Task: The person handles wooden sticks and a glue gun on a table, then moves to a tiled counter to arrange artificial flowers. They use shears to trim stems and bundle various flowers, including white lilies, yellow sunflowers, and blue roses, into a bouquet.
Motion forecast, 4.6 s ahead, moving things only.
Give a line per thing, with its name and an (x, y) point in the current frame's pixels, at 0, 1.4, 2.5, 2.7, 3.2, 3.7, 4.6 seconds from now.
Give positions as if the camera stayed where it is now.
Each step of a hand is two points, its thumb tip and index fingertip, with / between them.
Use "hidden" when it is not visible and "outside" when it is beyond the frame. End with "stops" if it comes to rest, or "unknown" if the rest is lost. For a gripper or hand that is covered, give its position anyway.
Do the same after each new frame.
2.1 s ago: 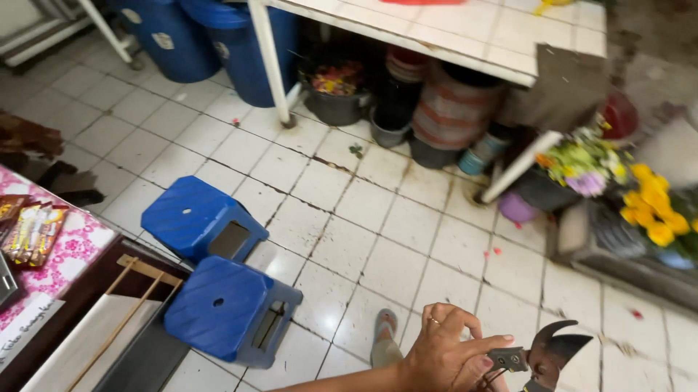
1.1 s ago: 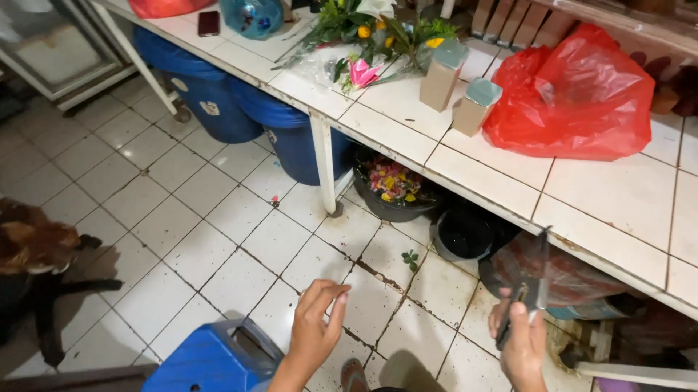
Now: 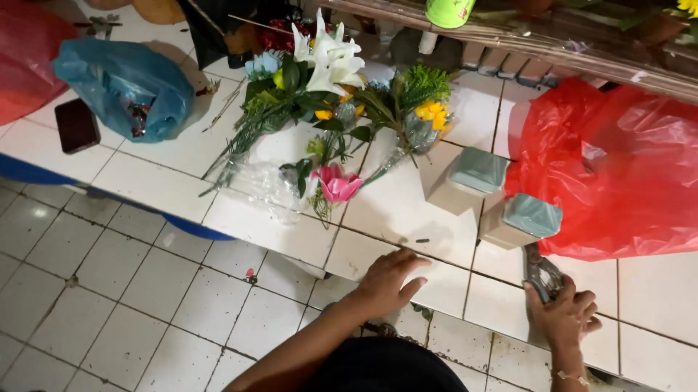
tall vase with foam top: (467, 180) (503, 122) (478, 112) stops
short vase with foam top: (521, 221) (460, 225) (456, 220) stops
white lily bunch: (311, 78) (311, 78) (303, 67) (291, 57) (313, 66) (321, 58) (406, 109)
pink lily stem: (338, 184) (338, 184) (338, 184) (338, 184) (338, 184) (366, 165) (337, 153)
green bud stem: (279, 78) (279, 78) (232, 46) (213, 32) (247, 40) (270, 71) (343, 128)
left hand: (423, 280)/(428, 262) (494, 149)/(491, 97) (222, 120)/(220, 121) (220, 116)/(214, 118) (243, 117)/(236, 111) (253, 110)/(244, 93) (297, 180)/(302, 165)
right hand: (529, 285)/(569, 279) (459, 243)/(473, 203) (519, 261)/(543, 237) (473, 263)/(483, 244) (330, 251)/(328, 241) (348, 203)/(349, 193) (388, 184)/(374, 181)

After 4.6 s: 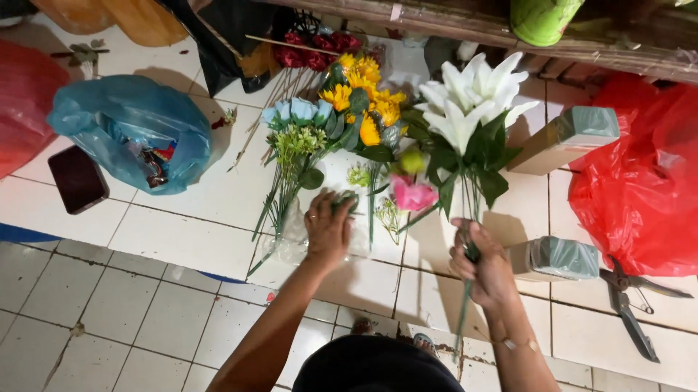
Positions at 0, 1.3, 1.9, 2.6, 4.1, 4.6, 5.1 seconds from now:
white lily bunch: (471, 131) (507, 149) (526, 152) (492, 145) (461, 142) stops
blue rose bunch: (294, 136) (294, 136) (294, 136) (390, 154) (625, 222) outside outside
yellow sunflower bunch: (351, 114) (343, 115) (317, 98) (331, 144) stops
left hand: (350, 219)/(356, 202) (324, 178)/(312, 147) (297, 171)/(295, 176) (342, 181)/(345, 183) (612, 339)/(581, 329) (644, 355)/(635, 344) (671, 347)/(680, 328)
right hand: (474, 225)/(454, 221) (480, 247)/(476, 242) (488, 243)/(490, 235) (466, 233)/(480, 221) (585, 356)/(587, 356) (631, 383)/(635, 387) outside

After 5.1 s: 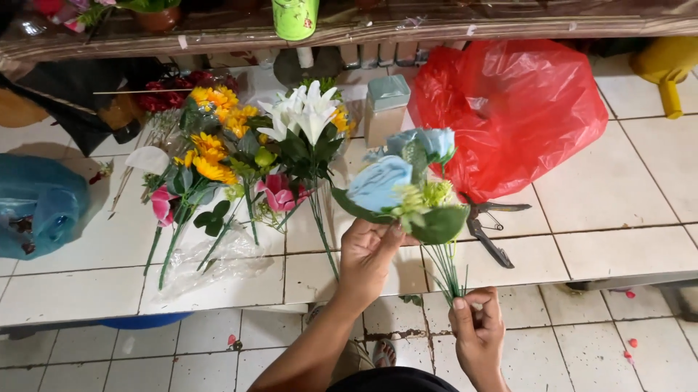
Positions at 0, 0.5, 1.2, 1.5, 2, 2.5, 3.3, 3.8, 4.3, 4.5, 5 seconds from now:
pruning shears: (480, 220) (480, 220) (480, 220) (480, 220) (480, 220) (480, 220) (490, 238) (498, 235) (516, 293) (501, 289) (520, 266)
blue rose bunch: (412, 185) (461, 191) (452, 181) (446, 178) (549, 178) (520, 172) (481, 190) (468, 195) (464, 200) (465, 200) (484, 191)
left hand: (402, 231)/(405, 215) (428, 217)/(433, 228) (349, 235)/(406, 227) (441, 293)/(458, 281) (473, 355)/(489, 367) (432, 280)/(447, 282) (417, 278)/(429, 276) (407, 288)/(418, 275) (440, 281)/(444, 278) (453, 282)/(450, 281) (324, 252)/(307, 226)
right hand: (458, 302)/(462, 309) (487, 310)/(492, 318) (477, 307)/(481, 313) (476, 303)/(478, 309) (522, 282)/(521, 286) (500, 281)/(500, 287) (476, 251)/(494, 202) (495, 254)/(495, 218) (481, 298)/(498, 294) (466, 283)/(475, 283) (486, 255)/(492, 263)

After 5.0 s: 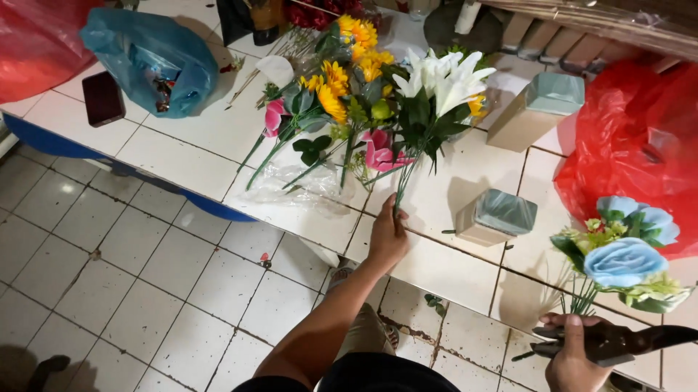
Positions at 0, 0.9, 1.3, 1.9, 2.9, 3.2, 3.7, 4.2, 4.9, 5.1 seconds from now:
pruning shears: (611, 343) (637, 350) (631, 344) (638, 345) (615, 320) (590, 325) (632, 342) (595, 338) (601, 339) outside
white lily bunch: (434, 103) (326, 66) (296, 74) (285, 76) stops
blue rose bunch: (616, 248) (628, 253) (623, 247) (621, 253) (648, 233) stops
leafy bunch of small blue flowers: hidden (414, 86) (414, 86) (437, 62) (514, 115) (576, 160) (522, 181) (553, 216) (496, 215) (505, 232)
left hand: (399, 226)/(394, 194) (301, 191)/(304, 190) (291, 158)/(278, 145) (424, 122)/(427, 110) (479, 240)/(480, 204) (526, 280)/(535, 255) (503, 245)/(516, 254) (522, 285)/(520, 283) (516, 257)/(514, 251) (529, 275)/(532, 268)
right hand: (577, 314)/(580, 324) (594, 322)/(601, 333) (583, 320)/(590, 326) (580, 325)/(588, 331) (540, 307)/(554, 301) (498, 306)/(497, 297) (511, 320)/(504, 315) (504, 315)/(496, 312) (511, 326)/(511, 319) (570, 337)/(595, 341)

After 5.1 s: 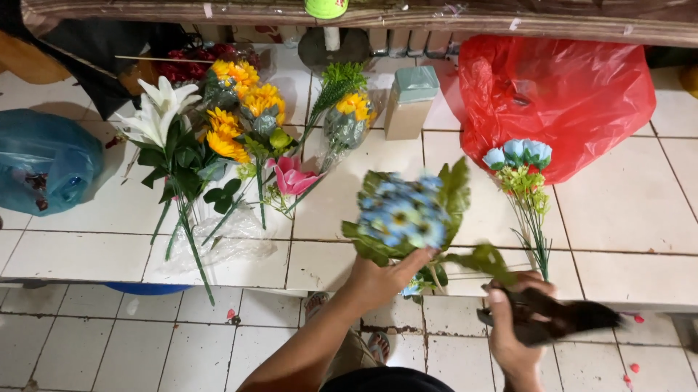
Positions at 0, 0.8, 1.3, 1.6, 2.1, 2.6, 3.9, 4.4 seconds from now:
pruning shears: (545, 318) (582, 280) (552, 289) (552, 297) (568, 289) (531, 329) (517, 205) (543, 224)
leafy bunch of small blue flowers: (409, 218) (470, 255) (428, 231) (459, 268) (467, 310) (466, 257) (465, 172) (465, 172)
yellow sunflower bunch: (222, 137) (222, 137) (222, 137) (222, 137) (222, 137) (222, 137) (211, 145) (224, 216)
left hand: (431, 252)/(434, 244) (451, 282)/(455, 289) (448, 274)/(452, 259) (448, 284)/(452, 273) (467, 338)/(483, 334) (479, 333)/(492, 294) (178, 203)/(173, 202) (200, 182)/(180, 162)
right hand: (488, 291)/(507, 286) (519, 279)/(531, 251) (485, 292)/(508, 260) (489, 305)/(488, 275) (503, 296)/(505, 293) (488, 317)/(497, 307) (496, 210)/(520, 204) (513, 225)/(535, 223)

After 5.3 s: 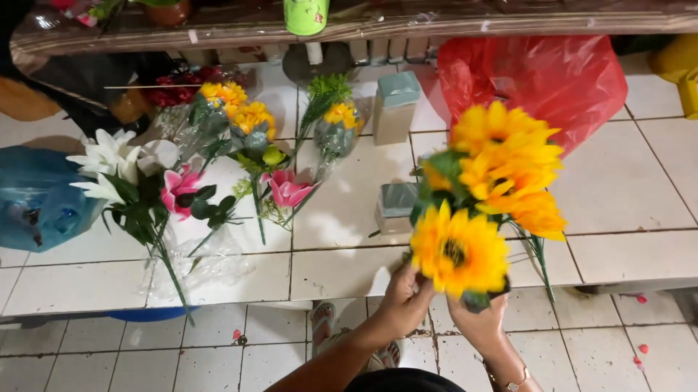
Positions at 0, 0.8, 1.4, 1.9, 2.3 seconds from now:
pruning shears: hidden (555, 306) (536, 287) (549, 272) (529, 291)
yellow sunflower bunch: (485, 196) (498, 196) (469, 187) (470, 224) (439, 179)
left hand: (437, 276)/(445, 267) (457, 282)/(469, 280) (467, 285)/(473, 273) (465, 301)/(480, 290) (453, 255)/(477, 253)
right hand: (446, 275)/(463, 253) (500, 272)/(516, 275) (477, 284)/(490, 270) (501, 290)/(492, 271) (483, 295)/(490, 281)

